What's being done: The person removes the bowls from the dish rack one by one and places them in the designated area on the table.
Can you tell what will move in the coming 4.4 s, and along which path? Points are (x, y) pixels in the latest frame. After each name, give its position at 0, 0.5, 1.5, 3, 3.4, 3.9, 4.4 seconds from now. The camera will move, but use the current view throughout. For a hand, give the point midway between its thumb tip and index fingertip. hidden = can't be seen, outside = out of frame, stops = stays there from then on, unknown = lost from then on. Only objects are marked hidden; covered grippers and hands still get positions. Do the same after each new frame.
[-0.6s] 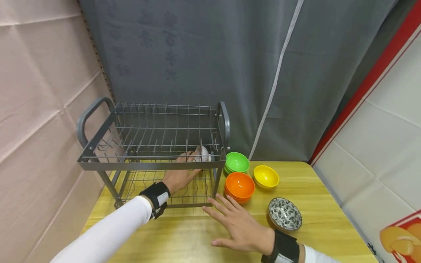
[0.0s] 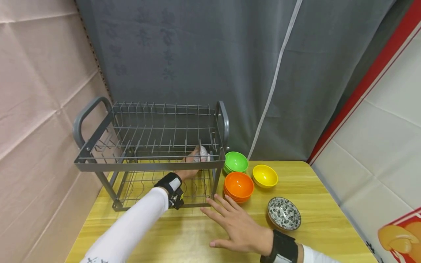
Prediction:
white ceramic bowl with purple stripes: (202, 156) (202, 155) (199, 154) (193, 163) (192, 168) (187, 173) (184, 181)
left hand: (203, 154) (205, 157) (203, 153) (196, 164) (194, 171) (188, 171) (186, 182)

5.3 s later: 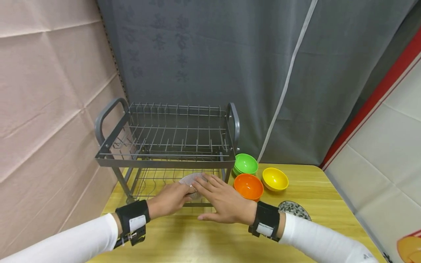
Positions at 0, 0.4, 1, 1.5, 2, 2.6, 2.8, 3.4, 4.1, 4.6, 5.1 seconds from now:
white ceramic bowl with purple stripes: (193, 184) (195, 186) (198, 188) (199, 190) (199, 190) (198, 189) (198, 189) (199, 190) (203, 191) (205, 196) (209, 200)
left hand: (194, 201) (196, 206) (194, 209) (194, 211) (198, 210) (197, 210) (197, 210) (199, 210) (202, 203) (204, 202) unknown
right hand: (196, 202) (196, 203) (201, 206) (204, 208) (204, 208) (204, 207) (204, 207) (205, 208) (207, 208) (210, 212) (213, 217)

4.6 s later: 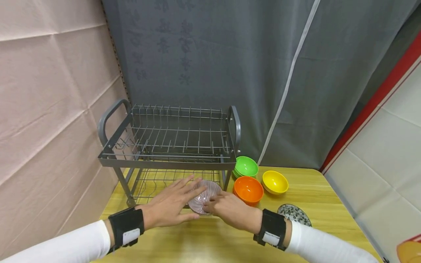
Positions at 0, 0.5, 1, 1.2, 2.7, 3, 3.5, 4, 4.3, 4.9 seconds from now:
white ceramic bowl with purple stripes: (205, 197) (209, 202) (216, 205) (221, 205) (249, 205) (255, 205) (267, 206) (276, 206) (281, 207) (292, 208)
right hand: (210, 214) (213, 219) (221, 221) (225, 223) (253, 222) (259, 223) (270, 222) (276, 224) (281, 224) (291, 225)

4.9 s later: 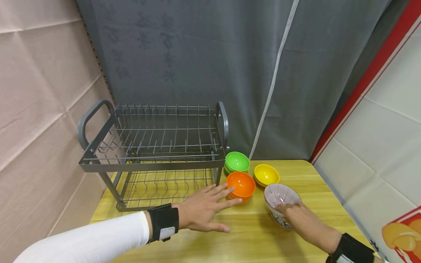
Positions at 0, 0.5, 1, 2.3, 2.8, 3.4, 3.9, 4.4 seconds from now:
white ceramic bowl with purple stripes: (283, 200) (288, 201) (290, 205) (288, 210) stops
right hand: (283, 217) (287, 218) (291, 222) (289, 225) unknown

